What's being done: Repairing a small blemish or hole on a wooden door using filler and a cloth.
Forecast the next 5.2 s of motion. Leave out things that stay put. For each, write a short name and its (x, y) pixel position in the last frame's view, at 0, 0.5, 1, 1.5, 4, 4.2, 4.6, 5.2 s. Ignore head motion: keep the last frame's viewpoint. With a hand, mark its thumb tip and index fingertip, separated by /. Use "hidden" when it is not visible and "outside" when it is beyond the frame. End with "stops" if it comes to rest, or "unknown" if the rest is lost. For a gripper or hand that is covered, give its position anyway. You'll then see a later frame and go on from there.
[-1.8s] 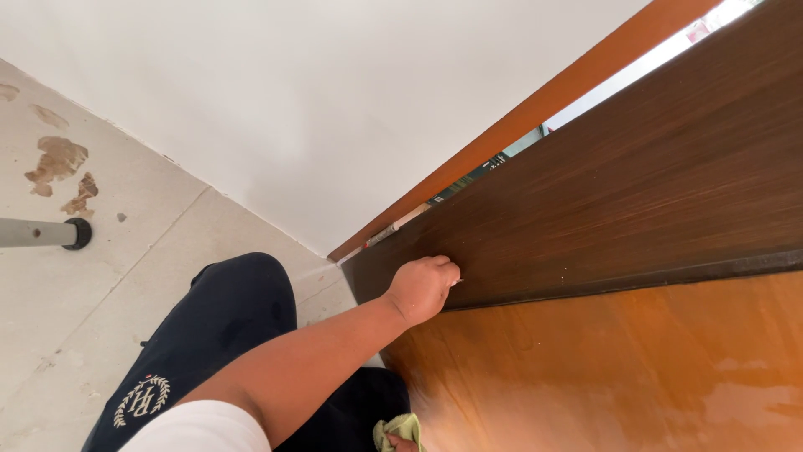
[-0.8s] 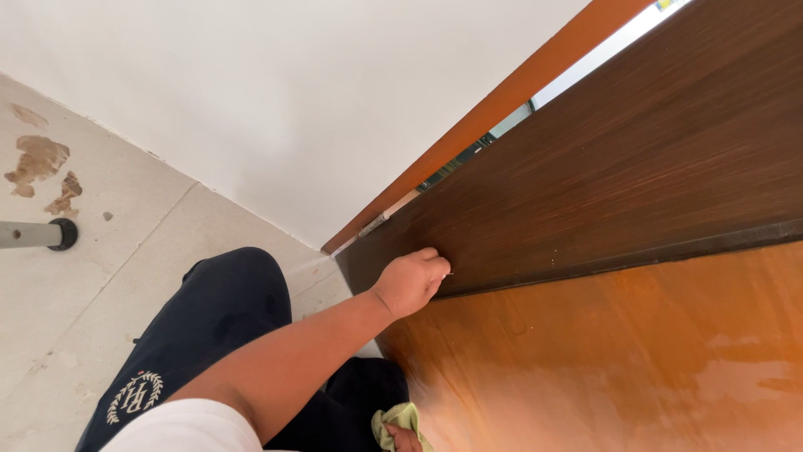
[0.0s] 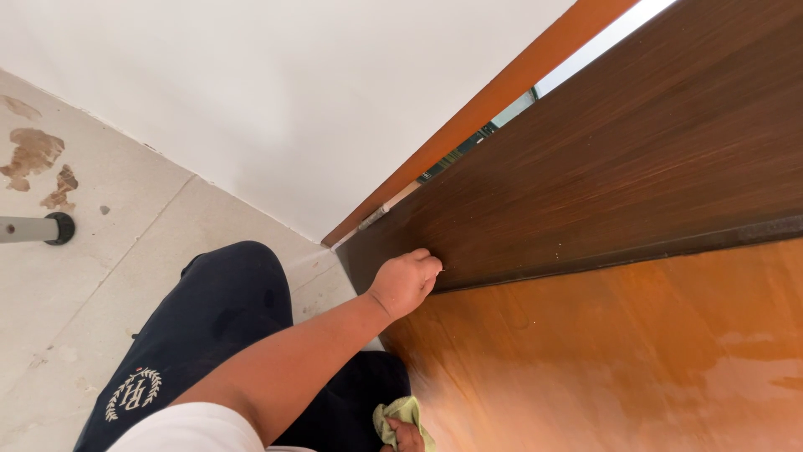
small metal scraper blade: (442, 269) (441, 270) (441, 268) (430, 225) (457, 231) (458, 232) (500, 300) (526, 326)
left hand: (433, 272)/(433, 274) (432, 274)/(430, 278) (432, 274)/(432, 276) (424, 232)/(425, 231) (446, 232)/(450, 233) (447, 234)/(451, 235) (487, 296)/(489, 298) (511, 327)/(513, 328)

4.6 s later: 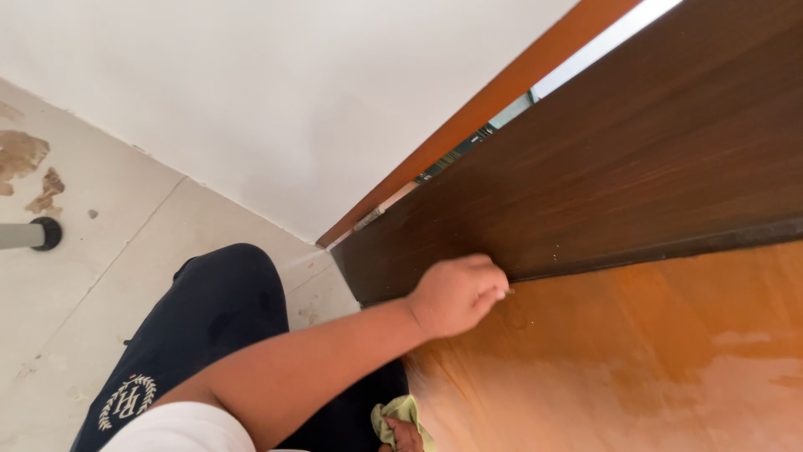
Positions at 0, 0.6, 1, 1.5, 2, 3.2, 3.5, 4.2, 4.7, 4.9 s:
small metal scraper blade: (508, 291) (535, 316) (536, 319) hidden hidden hidden hidden hidden (456, 318) (449, 327)
left hand: (495, 288)/(497, 289) (519, 318)/(521, 319) (517, 323)/(521, 323) (510, 326)/(516, 329) (520, 323)/(524, 324) (443, 327)/(446, 325) (444, 325)/(446, 324) (448, 323)/(448, 324) stops
right hand: outside/(392, 430) (394, 446)/(389, 419) (395, 447)/(392, 422) (395, 449)/(391, 423) (393, 445)/(389, 420) (402, 442)/(397, 416) stops

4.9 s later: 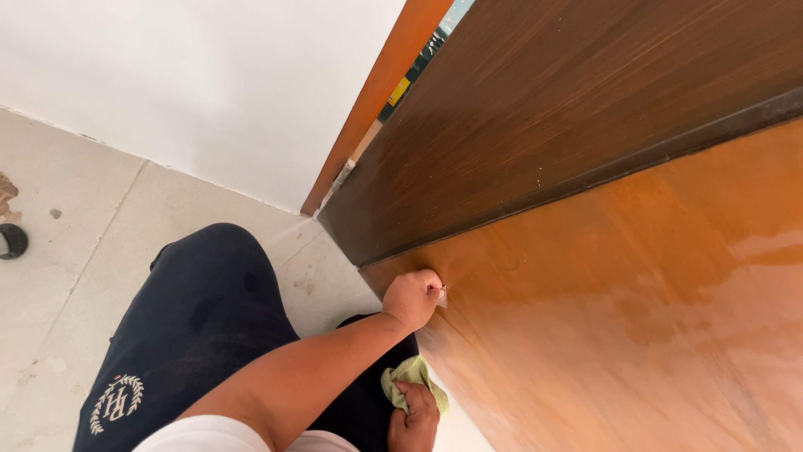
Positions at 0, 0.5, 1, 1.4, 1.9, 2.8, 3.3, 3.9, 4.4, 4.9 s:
light green cloth: (408, 378) (408, 379) (409, 377) (411, 378) (410, 379) (409, 378) (411, 381) (406, 373) (597, 279) (503, 259)
small metal scraper blade: (442, 296) (448, 303) (448, 302) (448, 302) (451, 305) (474, 297) (474, 304) (463, 285) (318, 265) (274, 255)
left hand: (440, 287)/(438, 289) (445, 291)/(444, 293) (444, 290)/(443, 291) (444, 289)/(444, 293) (446, 294)/(445, 296) (466, 286)/(466, 288) (471, 295)/(468, 296) (456, 284)/(457, 287) (306, 262)/(304, 264) (266, 252)/(266, 254)
right hand: (405, 412)/(399, 385) (404, 411)/(397, 384) (405, 410)/(397, 384) (406, 412)/(398, 386) (406, 413)/(398, 386) (405, 412)/(397, 385) (406, 412)/(399, 386) (422, 398)/(427, 374) (665, 347)/(651, 330) unknown

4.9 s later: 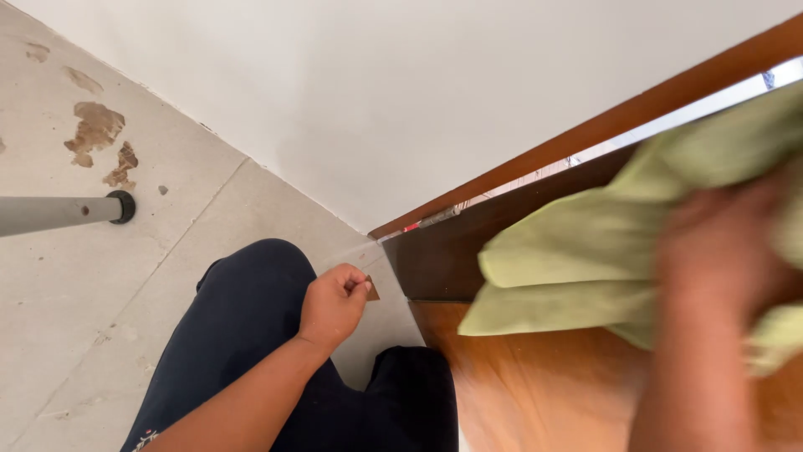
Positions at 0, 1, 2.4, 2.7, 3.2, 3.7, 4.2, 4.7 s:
light green cloth: (569, 338) (424, 266) (438, 266) (424, 248) (428, 286) (441, 293) (417, 261) (473, 352)
small metal scraper blade: (371, 289) (361, 299) (364, 292) (361, 293) (374, 301) (383, 285) (390, 317) (382, 312)
left hand: (365, 284)/(364, 285) (355, 297)/(353, 297) (360, 286)/(358, 289) (358, 290)/(355, 291) (370, 298)/(367, 298) (380, 277)/(377, 278) (382, 313)/(381, 315) (368, 316)/(363, 320)

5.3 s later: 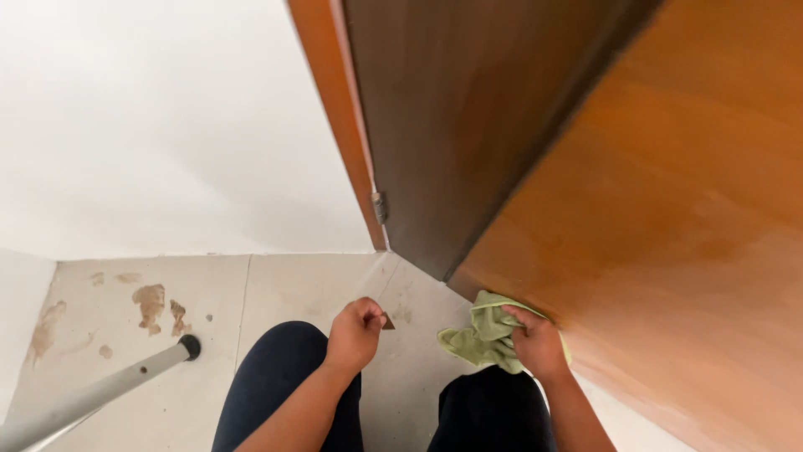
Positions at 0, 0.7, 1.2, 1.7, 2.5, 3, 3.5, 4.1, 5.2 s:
light green cloth: (492, 334) outside outside outside outside outside outside outside (563, 403)
small metal scraper blade: (386, 321) hidden hidden hidden (519, 357) (471, 270) (502, 232) (502, 231) (508, 367)
left hand: (377, 311)/(377, 313) (488, 277)/(498, 268) (499, 304)/(507, 302) unknown
right hand: (518, 327)/(507, 307) outside unknown

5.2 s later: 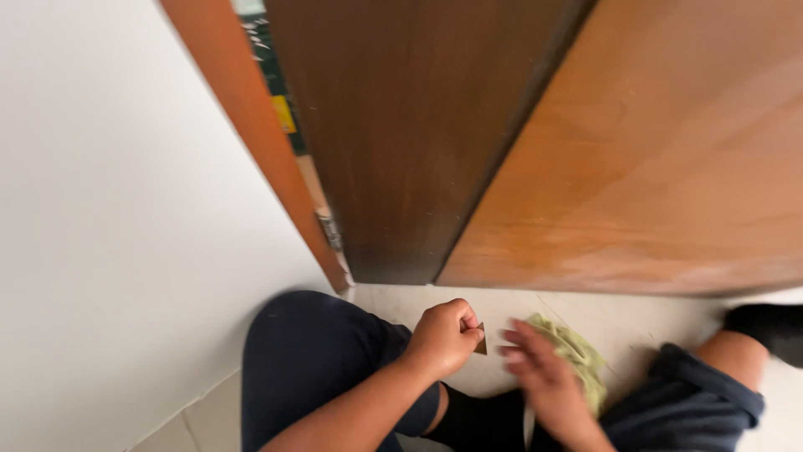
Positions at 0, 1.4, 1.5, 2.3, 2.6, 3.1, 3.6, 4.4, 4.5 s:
small metal scraper blade: (481, 339) (552, 230) (546, 232) (610, 215) (600, 216) (594, 218) (597, 219) (582, 219) (615, 220)
left hand: (476, 331)/(468, 328) (485, 247)/(495, 220) (485, 247)/(494, 220) (484, 252)/(493, 223) (483, 255)/(491, 225) stops
right hand: (533, 353)/(534, 330) (552, 236)/(559, 234) (550, 237)/(557, 235) (594, 228)/(603, 226) stops

